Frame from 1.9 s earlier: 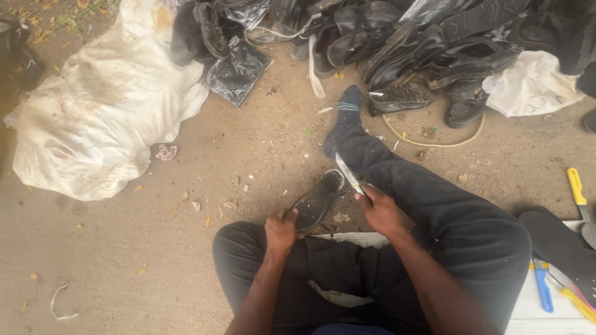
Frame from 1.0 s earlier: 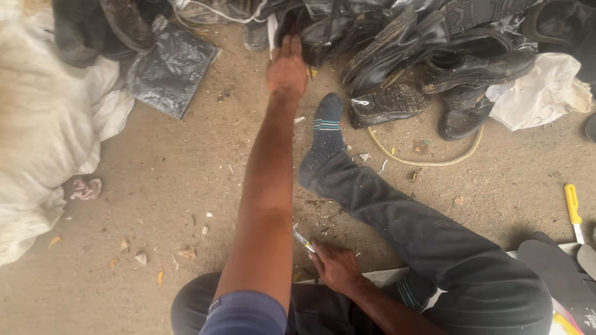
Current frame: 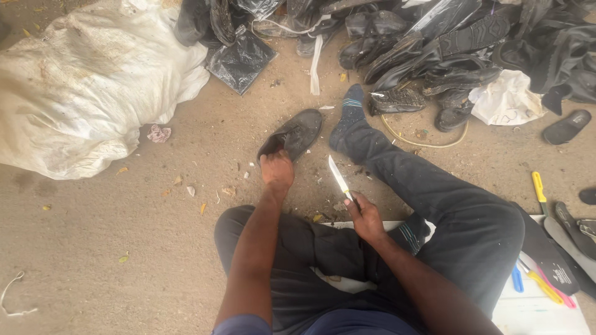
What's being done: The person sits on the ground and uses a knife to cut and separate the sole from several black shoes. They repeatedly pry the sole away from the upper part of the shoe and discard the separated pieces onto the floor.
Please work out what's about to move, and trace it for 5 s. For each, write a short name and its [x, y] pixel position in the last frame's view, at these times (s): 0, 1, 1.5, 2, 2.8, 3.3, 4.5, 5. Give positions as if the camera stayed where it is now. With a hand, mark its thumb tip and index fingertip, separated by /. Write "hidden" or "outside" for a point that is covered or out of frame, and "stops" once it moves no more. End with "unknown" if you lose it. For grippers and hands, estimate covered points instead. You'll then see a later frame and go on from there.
yellow-handled knife: [343, 184] [320, 173] [324, 182] [327, 187] [315, 194] [331, 220] [329, 221] [350, 226]
worn black shoe (upper): [292, 138] [315, 154] [315, 156] [314, 154] [315, 153] [329, 166] [341, 169] [343, 171]
red insole: [279, 146] [307, 158] [306, 162] [304, 161] [305, 160] [320, 173] [338, 181] [343, 184]
left hand: [286, 159]/[284, 156] [313, 179]/[313, 177] [310, 180]/[309, 177] [308, 177]/[306, 171] [307, 176]/[304, 170] [330, 184]/[323, 179] [315, 181]/[334, 178] [337, 199]/[336, 198]
right hand: [346, 201]/[347, 191] [330, 184]/[329, 176] [334, 197]/[332, 182] [336, 203]/[335, 188] [318, 204]/[316, 199] [330, 231]/[326, 231] [328, 222]/[322, 226] [345, 227]/[343, 231]

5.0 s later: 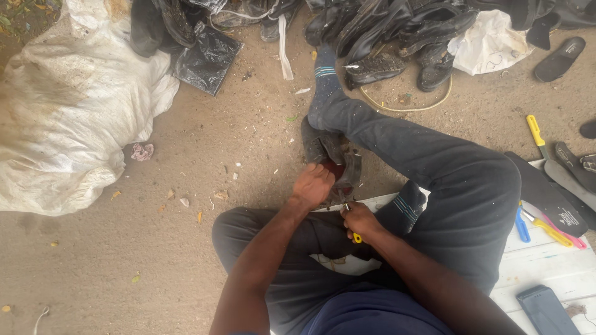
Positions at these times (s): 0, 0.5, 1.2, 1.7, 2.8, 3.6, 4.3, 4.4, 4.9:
yellow-handled knife: [347, 209] [365, 201] [334, 165] [323, 179] [321, 158] [317, 196] [330, 211] [339, 196] [348, 206]
worn black shoe (upper): [328, 156] [313, 169] [298, 157] [288, 162] [299, 162] [299, 162] [307, 150] stops
red insole: [332, 168] [338, 172] [321, 146] [310, 128] [303, 132] [310, 142] [305, 126] [304, 122] [327, 151]
left hand: [329, 185]/[328, 184] [339, 192]/[340, 189] [325, 149]/[325, 149] [306, 144]/[305, 142] [312, 166]/[310, 161] [304, 164]/[300, 160] [320, 171]/[290, 156] [327, 163]/[299, 155] [328, 163]/[315, 163]
right hand: [342, 211]/[342, 216] [366, 205]/[366, 200] [334, 172]/[335, 166] [325, 187]/[324, 178] [322, 164]/[322, 164] [318, 205]/[323, 206] [332, 214]/[335, 210] [339, 200]/[342, 202] [345, 211]/[349, 212]

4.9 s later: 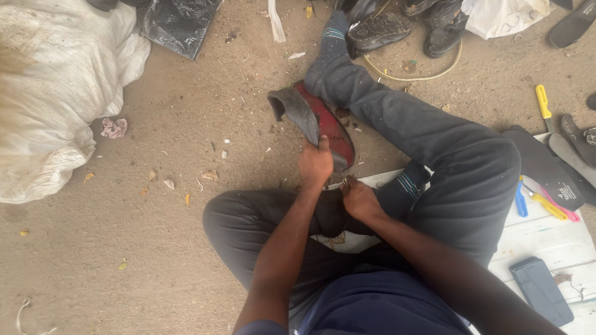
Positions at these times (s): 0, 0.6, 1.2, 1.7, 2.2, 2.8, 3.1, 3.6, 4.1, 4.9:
yellow-handled knife: [346, 182] [331, 158] [292, 113] [317, 164] [351, 182] [328, 142] [335, 156] [319, 149] [310, 154] [323, 135]
worn black shoe (upper): [304, 121] [278, 142] [279, 145] [282, 153] [248, 174] [280, 136] [271, 138] [257, 144] [236, 48] hidden
red insole: [331, 128] [314, 120] [314, 120] [314, 120] [314, 120] [314, 120] [314, 120] [309, 109] [265, 24] hidden
long black shoe sole: hidden [317, 125] [317, 125] [317, 125] [317, 125] [317, 125] [317, 125] [317, 125] [317, 125] [303, 129]
left hand: [324, 138]/[310, 138] [286, 160]/[260, 159] [289, 119]/[282, 122] [273, 126]/[269, 129] [210, 159]/[208, 162] [308, 145]/[278, 112] [277, 142]/[250, 117] [300, 140]/[284, 130] [241, 39]/[218, 37] [287, 152]/[285, 160]
right hand: [342, 188]/[346, 188] [336, 173]/[336, 164] [308, 128]/[306, 118] [321, 167]/[317, 162] [368, 187]/[357, 177] [341, 157]/[338, 147] [346, 166]/[348, 168] [330, 161]/[326, 150] [327, 166]/[325, 157] [334, 150]/[333, 137]

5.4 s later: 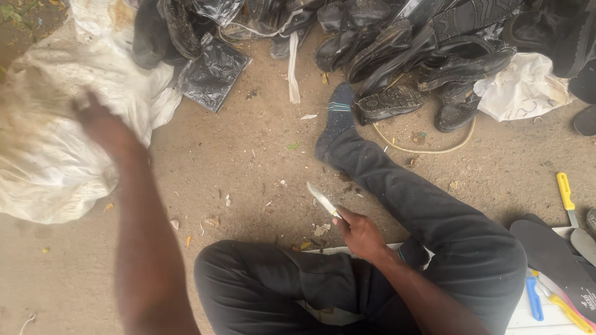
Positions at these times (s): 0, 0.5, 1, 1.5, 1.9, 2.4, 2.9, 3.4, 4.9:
yellow-handled knife: [326, 203] [327, 204] [329, 205] [347, 206] [331, 212] [337, 205] [328, 207] [326, 204] [319, 218]
small shiny black shoe (upper): [390, 102] [399, 102] [284, 190] [292, 184] [315, 178] [311, 182] [310, 184] [312, 183] [318, 186]
left hand: [74, 97]/[61, 84] [386, 117]/[379, 101] [275, 192]/[275, 194] [296, 194]/[286, 188] [307, 187]/[306, 181] [310, 193]/[306, 186] [303, 194]/[305, 194] [311, 196]/[308, 191] [319, 198]/[315, 193]
right hand: [335, 220]/[337, 207] [332, 240]/[331, 234] [337, 219]/[339, 215] [354, 223]/[355, 212] [343, 236]/[347, 217] [341, 213]/[342, 202] [340, 226]/[340, 208] [337, 222]/[336, 206] [320, 234]/[318, 233]

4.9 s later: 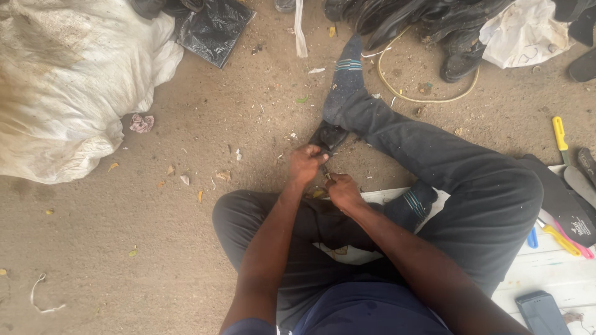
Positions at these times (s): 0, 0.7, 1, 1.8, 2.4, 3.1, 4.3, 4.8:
yellow-handled knife: [326, 172] [353, 187] [352, 188] [346, 193] [349, 159] [341, 163] [338, 179] [326, 190]
small shiny black shoe (upper): [325, 140] [349, 147] [350, 148] [347, 146] [309, 152] [316, 151] [312, 148] [311, 148]
left hand: [325, 153]/[321, 150] [356, 153]/[354, 151] [355, 150]/[354, 148] [331, 169]/[337, 164] [343, 145]/[336, 140] [332, 121]/[332, 125] [317, 134]/[314, 129] [313, 130]/[309, 125]
right hand: [328, 187]/[326, 187] [352, 195]/[352, 196] [347, 196]/[344, 201] [346, 203]/[341, 206] [350, 166]/[349, 168] [340, 171]/[341, 167] [341, 186]/[341, 184] [330, 202]/[332, 201]

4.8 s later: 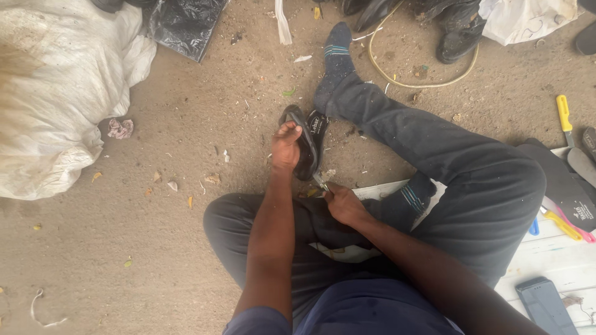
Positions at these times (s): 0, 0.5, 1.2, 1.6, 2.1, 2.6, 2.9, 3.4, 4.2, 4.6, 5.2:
yellow-handled knife: [321, 183] [348, 165] [334, 196] [351, 195] [309, 128] [320, 140] [315, 143] [346, 174] [349, 152] [343, 164] [334, 157]
small shiny black shoe (upper): [303, 142] [311, 119] [303, 131] [301, 136] [301, 146] [302, 147] [301, 148] [304, 175] [310, 113] [309, 114] [266, 109]
black insole with white logo: [317, 130] [313, 133] [309, 137] [305, 138] [305, 136] [305, 136] [305, 136] [305, 136] [305, 136] [305, 136] hidden
left hand: [303, 123]/[299, 117] [329, 128]/[301, 117] [308, 126]/[300, 126] [299, 136]/[298, 135] [295, 140]/[280, 135] [296, 145]/[280, 138] [295, 150]/[283, 145] [306, 184]/[290, 174] [311, 138]/[301, 123] [305, 154]/[298, 126] [274, 116]/[266, 124]
right hand: [326, 196]/[328, 195] [349, 172]/[349, 168] [334, 202]/[338, 196] [355, 203]/[355, 190] [323, 144]/[320, 129] [330, 150]/[328, 137] [327, 150]/[325, 141] [360, 183]/[356, 170] [359, 164]/[354, 155] [357, 175]/[355, 173] [341, 168]/[335, 150]

